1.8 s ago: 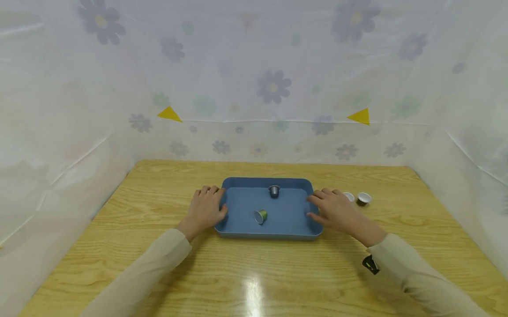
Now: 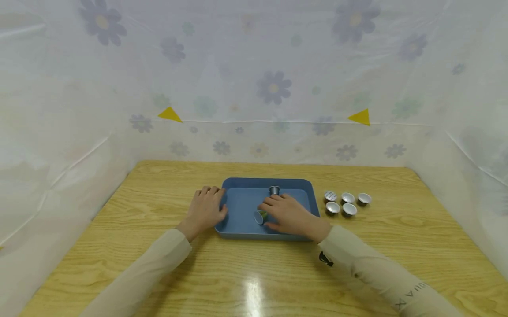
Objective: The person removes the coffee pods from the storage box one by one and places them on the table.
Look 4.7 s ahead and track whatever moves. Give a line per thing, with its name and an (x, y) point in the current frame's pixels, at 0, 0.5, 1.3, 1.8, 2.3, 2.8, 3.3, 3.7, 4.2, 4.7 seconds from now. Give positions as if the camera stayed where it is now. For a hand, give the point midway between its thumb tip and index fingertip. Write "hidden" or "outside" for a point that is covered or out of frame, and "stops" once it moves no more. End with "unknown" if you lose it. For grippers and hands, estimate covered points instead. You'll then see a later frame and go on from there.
green coffee pod with silver lid: (261, 217) (261, 217) (259, 218) (262, 218) (265, 215) (273, 213) (285, 211) (295, 209) (307, 202) (321, 197)
right hand: (264, 218) (259, 219) (259, 221) (261, 219) (264, 216) (272, 214) (284, 213) (295, 210) (308, 205) (321, 199)

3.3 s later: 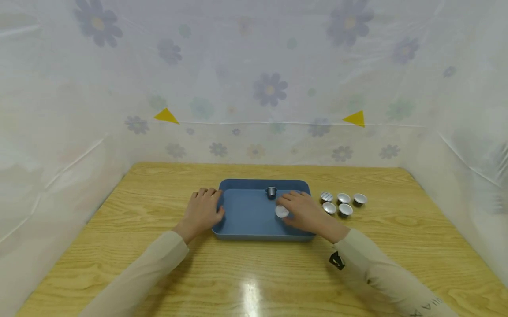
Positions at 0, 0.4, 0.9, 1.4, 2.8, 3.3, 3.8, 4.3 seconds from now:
green coffee pod with silver lid: (282, 211) (292, 209) (304, 203) (317, 198) (353, 202) (360, 206) (361, 210) (362, 211)
right hand: (281, 213) (291, 211) (304, 206) (317, 200) (352, 203) (362, 208) (362, 211) (362, 212)

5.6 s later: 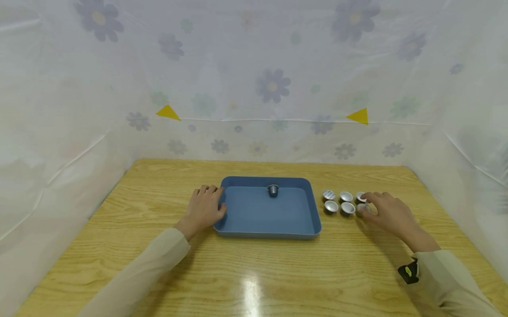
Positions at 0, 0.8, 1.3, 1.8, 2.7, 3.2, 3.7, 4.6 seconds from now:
right hand: (363, 206) (345, 204) (330, 201) (316, 200) (295, 195) (286, 195) (281, 192) (276, 191)

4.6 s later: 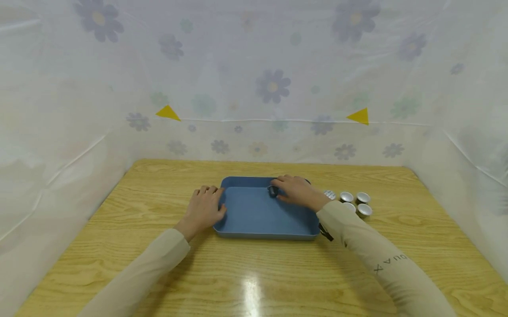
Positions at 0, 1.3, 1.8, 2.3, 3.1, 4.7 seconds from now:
black coffee pod with silver lid: (273, 191) (275, 193) (276, 195) (277, 197) (277, 200) (292, 200)
right hand: (276, 192) (275, 195) (276, 197) (277, 200) (277, 201) (292, 203)

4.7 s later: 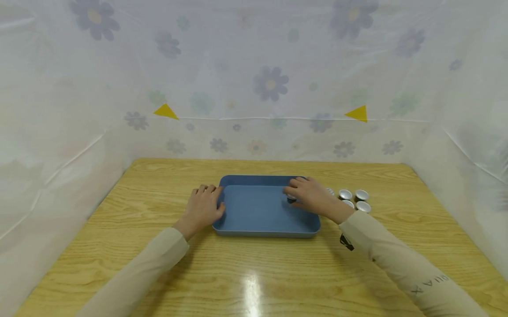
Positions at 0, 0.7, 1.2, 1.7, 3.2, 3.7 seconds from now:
black coffee pod with silver lid: (291, 198) (302, 197) (312, 197) (323, 200) (333, 220) (333, 220)
right hand: (290, 201) (300, 200) (310, 199) (320, 202) (332, 222) (332, 221)

